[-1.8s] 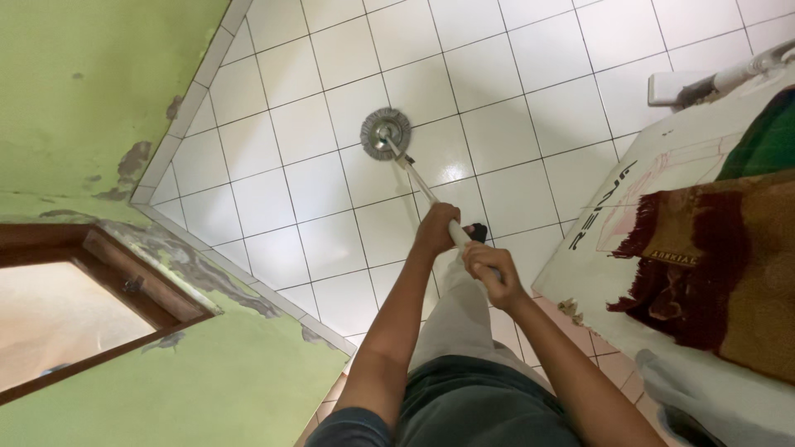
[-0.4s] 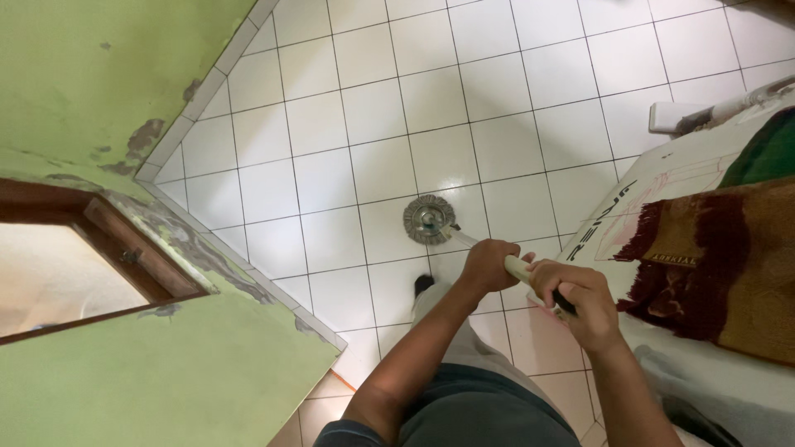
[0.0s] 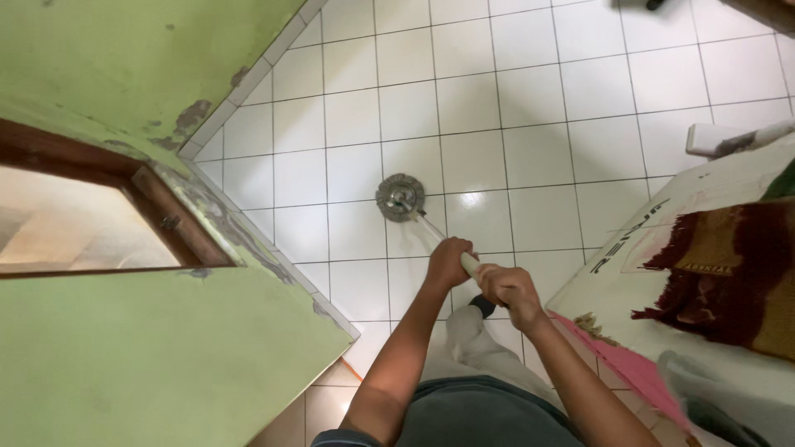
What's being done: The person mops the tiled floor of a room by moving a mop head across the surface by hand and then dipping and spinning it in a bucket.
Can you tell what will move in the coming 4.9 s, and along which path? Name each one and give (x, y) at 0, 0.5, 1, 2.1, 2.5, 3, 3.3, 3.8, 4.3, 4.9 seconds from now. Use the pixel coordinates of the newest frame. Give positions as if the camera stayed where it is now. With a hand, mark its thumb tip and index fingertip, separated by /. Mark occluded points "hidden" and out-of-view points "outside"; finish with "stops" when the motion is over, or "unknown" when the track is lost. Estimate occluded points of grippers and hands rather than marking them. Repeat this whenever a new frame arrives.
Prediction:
spin mop with round grey head: (434, 230) (389, 337) (335, 418) (305, 312) (325, 313) (298, 305) (333, 309) (411, 378) (406, 355) (503, 405)
left hand: (479, 258)/(468, 260) (446, 350)/(433, 347) (401, 400)/(392, 400) (365, 333)/(355, 314) (388, 300)/(376, 307) (356, 302)/(343, 305) (402, 308)/(386, 315) (474, 399)/(469, 389) (449, 410)/(434, 395) (537, 444)/(520, 439)
right hand: (500, 294)/(508, 299) (440, 414)/(452, 413) outside (365, 364)/(371, 367) (380, 338)/(393, 343) (351, 340)/(362, 338) (396, 354)/(403, 355) outside outside outside

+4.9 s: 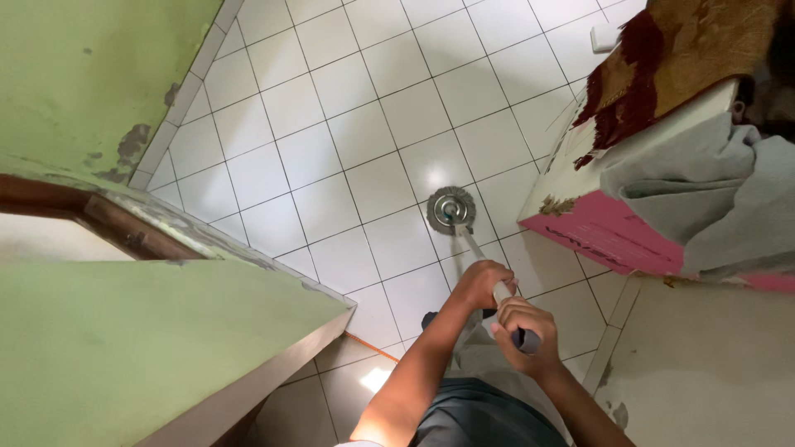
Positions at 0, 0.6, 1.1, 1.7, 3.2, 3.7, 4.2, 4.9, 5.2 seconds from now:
spin mop with round grey head: (475, 247) (497, 163) (533, 155) (554, 107) (507, 252) (433, 197) (446, 273) (393, 254) (397, 361)
left hand: (518, 284)/(503, 288) (511, 227)/(520, 204) (552, 212)/(538, 213) (563, 175)/(546, 167) (531, 315)/(525, 310) (435, 246)/(440, 242) (465, 322)/(479, 313) (419, 299)/(412, 288) (429, 399)/(431, 390)
right hand: (491, 324)/(509, 339) (515, 239)/(530, 240) (548, 204)/(555, 217) (554, 137)/(560, 149) (528, 344)/(549, 358) (426, 283)/(440, 290) (469, 359)/(480, 371) (393, 340)/(395, 344) outside

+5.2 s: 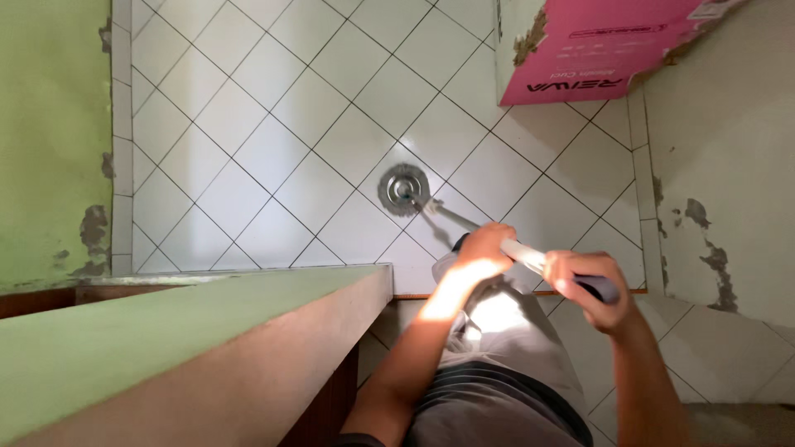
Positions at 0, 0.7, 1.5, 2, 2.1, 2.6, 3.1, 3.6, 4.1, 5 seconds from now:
spin mop with round grey head: (462, 222) (448, 282) (584, 357) (582, 374) (576, 370) (644, 351) (578, 298) (632, 321) (538, 271) (553, 223)
left hand: (515, 254)/(512, 245) (484, 294)/(478, 294) (608, 337)/(600, 343) (617, 366)/(610, 364) (608, 351)/(601, 360) (692, 327)/(678, 334) (609, 310)/(602, 310) (695, 325)/(665, 332) (578, 296)/(564, 297) (570, 279)/(556, 267)
right hand: (559, 283)/(568, 291) (530, 369)/(550, 373) (736, 444)/(753, 443) outside outside outside (740, 413)/(738, 418) outside (653, 376)/(650, 380) (613, 347)/(610, 350)

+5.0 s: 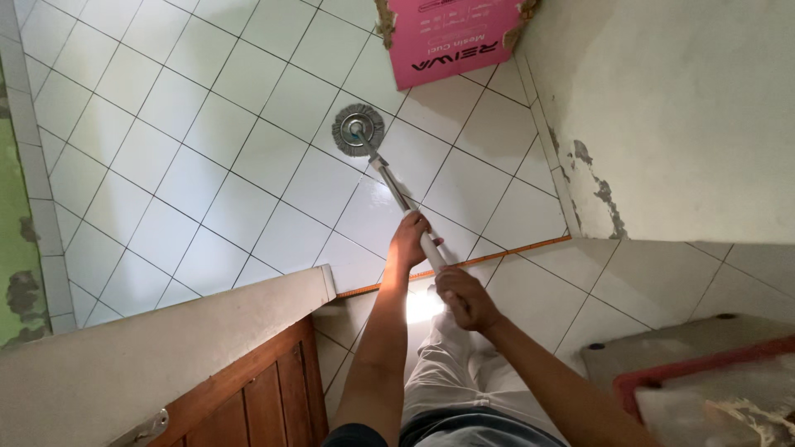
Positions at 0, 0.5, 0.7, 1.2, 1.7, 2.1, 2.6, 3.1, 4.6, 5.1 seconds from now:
spin mop with round grey head: (395, 189) (488, 274) (553, 335) (516, 279) (466, 171) (466, 151) (508, 160) (502, 145) (460, 173) (566, 333)
left hand: (441, 239)/(427, 231) (541, 296)/(513, 297) (600, 350)/(570, 351) (541, 317)/(528, 319) (505, 219)/(484, 217) (507, 198)/(493, 204) (553, 204)/(530, 209) (537, 210)/(517, 206) (480, 226)/(475, 220) (612, 367)/(580, 360)
right hand: (447, 292)/(449, 296) (575, 372)/(578, 393) outside (597, 425)/(577, 425) (514, 253)/(512, 265) (530, 240)/(527, 254) (581, 235)/(575, 247) (556, 248)/(552, 252) (502, 282)/(499, 284) outside

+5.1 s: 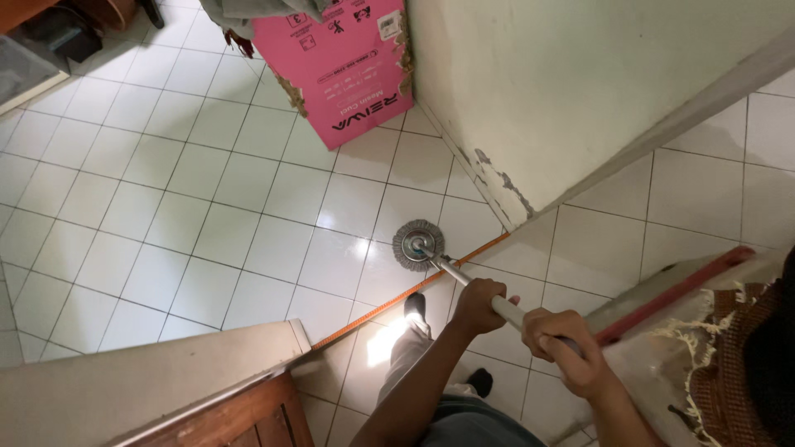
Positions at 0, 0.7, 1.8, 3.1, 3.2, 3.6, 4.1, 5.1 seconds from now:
spin mop with round grey head: (458, 276) (422, 305) (474, 298) (447, 219) (454, 216) (455, 201) (446, 162) (459, 111)
left hand: (519, 304)/(494, 306) (486, 312)/(464, 319) (530, 319)/(525, 313) (491, 263)/(477, 251) (503, 257)/(486, 253) (495, 248)/(489, 246) (493, 205)/(474, 206) (499, 155)/(488, 157)
right hand: (544, 338)/(542, 345) (516, 371)/(525, 371) (583, 367)/(588, 381) (496, 291)/(500, 301) (512, 279)/(507, 290) (517, 255)/(515, 271) (495, 214)/(493, 222) (518, 157)/(518, 160)

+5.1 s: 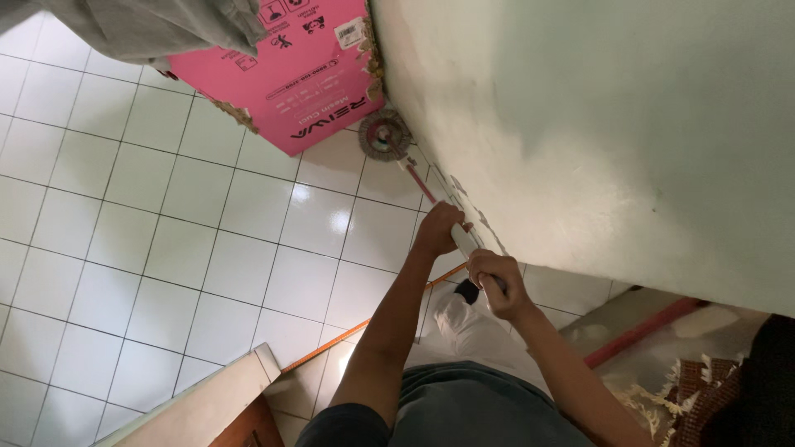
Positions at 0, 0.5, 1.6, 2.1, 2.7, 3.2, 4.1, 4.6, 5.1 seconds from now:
spin mop with round grey head: (425, 190) (437, 258) (469, 312) (451, 269) (558, 390) (480, 382) (298, 399) outside outside
left hand: (471, 227)/(458, 229) (494, 293)/(494, 287) (517, 355)/(509, 351) (485, 301)/(468, 302) (600, 387)/(581, 391) (537, 366)/(513, 378) (358, 345)/(351, 361) (411, 355)/(424, 370) (407, 398)/(422, 409)
right hand: (489, 281)/(488, 285) (535, 348)/(545, 355) outside (495, 380)/(486, 383) outside outside (369, 414)/(381, 418) (415, 400)/(439, 394) outside

